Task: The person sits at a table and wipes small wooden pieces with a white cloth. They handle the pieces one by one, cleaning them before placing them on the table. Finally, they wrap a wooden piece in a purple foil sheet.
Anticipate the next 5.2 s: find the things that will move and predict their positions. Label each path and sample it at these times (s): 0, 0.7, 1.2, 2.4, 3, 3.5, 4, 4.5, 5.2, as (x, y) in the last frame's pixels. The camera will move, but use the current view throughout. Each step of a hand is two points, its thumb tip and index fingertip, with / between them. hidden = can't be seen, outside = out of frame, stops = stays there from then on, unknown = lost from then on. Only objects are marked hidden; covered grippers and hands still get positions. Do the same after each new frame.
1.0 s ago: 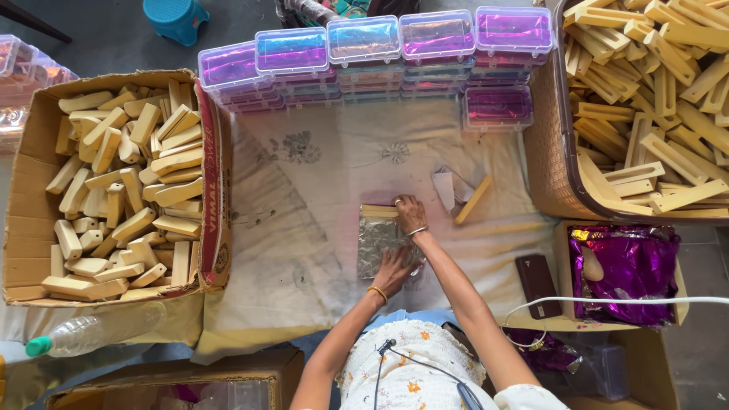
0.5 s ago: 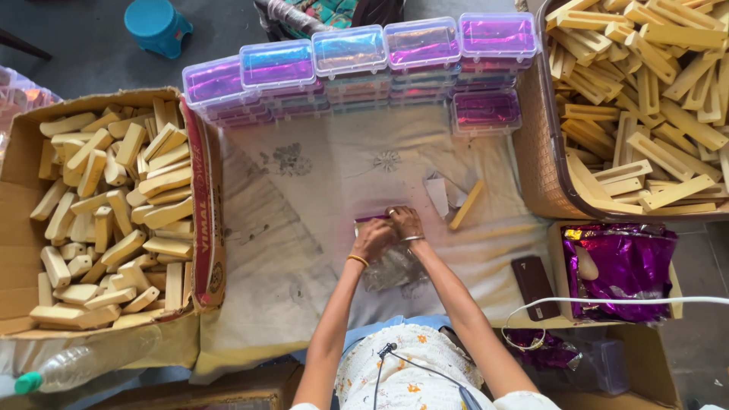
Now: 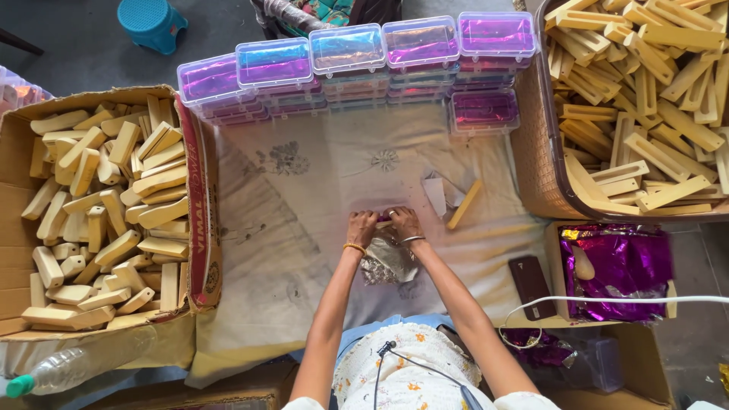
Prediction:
purple and silver foil sheet: (386, 248) (382, 241) (377, 237) (374, 239) (382, 233) stops
left hand: (375, 220)/(377, 216) (372, 226)/(372, 219) (370, 227)/(368, 218) (374, 233)/(368, 217) (371, 232)/(366, 219) (371, 231)/(365, 217) (369, 238)/(363, 219) (360, 238)/(364, 224) (367, 236)/(361, 223)
right hand: (383, 230)/(386, 213) (383, 222)/(384, 217) (381, 224)/(382, 214) (382, 223)/(381, 213) (391, 248)/(393, 211) (381, 230)/(381, 220) (384, 230)/(378, 216) (382, 236)/(383, 221) (378, 232)/(381, 217)

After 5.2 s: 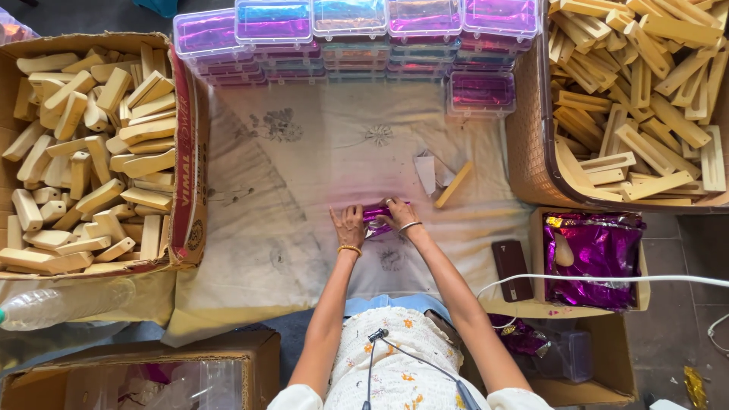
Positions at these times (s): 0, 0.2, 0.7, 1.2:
left hand: (365, 221)/(360, 207) (376, 225)/(360, 206) (377, 225)/(362, 218) (373, 241)/(362, 221)
right hand: (376, 217)/(381, 203) (382, 223)/(383, 206) (384, 230)/(384, 208) (390, 234)/(388, 218)

